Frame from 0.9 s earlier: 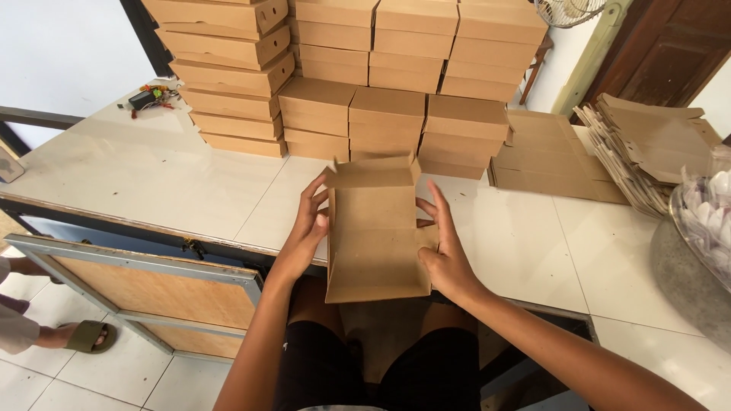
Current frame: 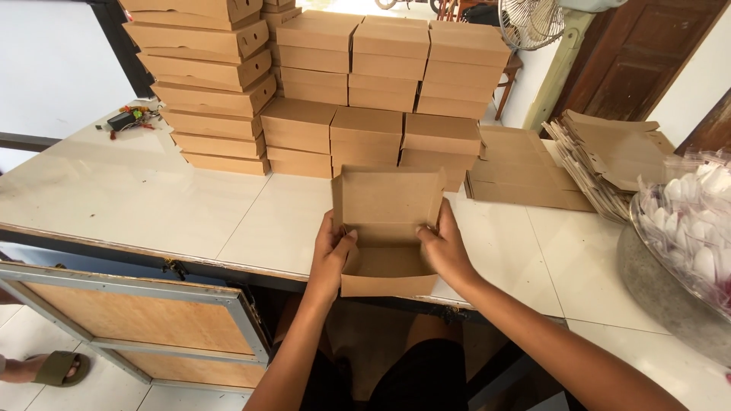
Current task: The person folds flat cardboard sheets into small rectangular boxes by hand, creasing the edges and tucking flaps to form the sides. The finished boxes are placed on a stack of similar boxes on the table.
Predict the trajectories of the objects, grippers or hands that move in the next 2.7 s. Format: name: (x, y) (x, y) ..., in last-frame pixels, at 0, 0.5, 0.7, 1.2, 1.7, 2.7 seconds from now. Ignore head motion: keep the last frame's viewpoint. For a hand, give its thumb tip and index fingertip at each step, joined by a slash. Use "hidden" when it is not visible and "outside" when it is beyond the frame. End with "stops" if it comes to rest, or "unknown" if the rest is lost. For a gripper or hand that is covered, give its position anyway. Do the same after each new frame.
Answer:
brown cardboard box: (387, 234) (390, 241) (392, 242) (386, 240) (381, 246) (362, 251)
left hand: (351, 235)/(351, 209) (350, 231)/(336, 183) (351, 228)/(344, 186) (314, 272)/(330, 195) (342, 240)/(353, 204) (329, 238)/(334, 210)
right hand: (421, 230)/(424, 193) (444, 221)/(451, 176) (441, 218)/(447, 180) (448, 214)/(439, 189) (441, 216)/(429, 195) (405, 251)/(396, 225)

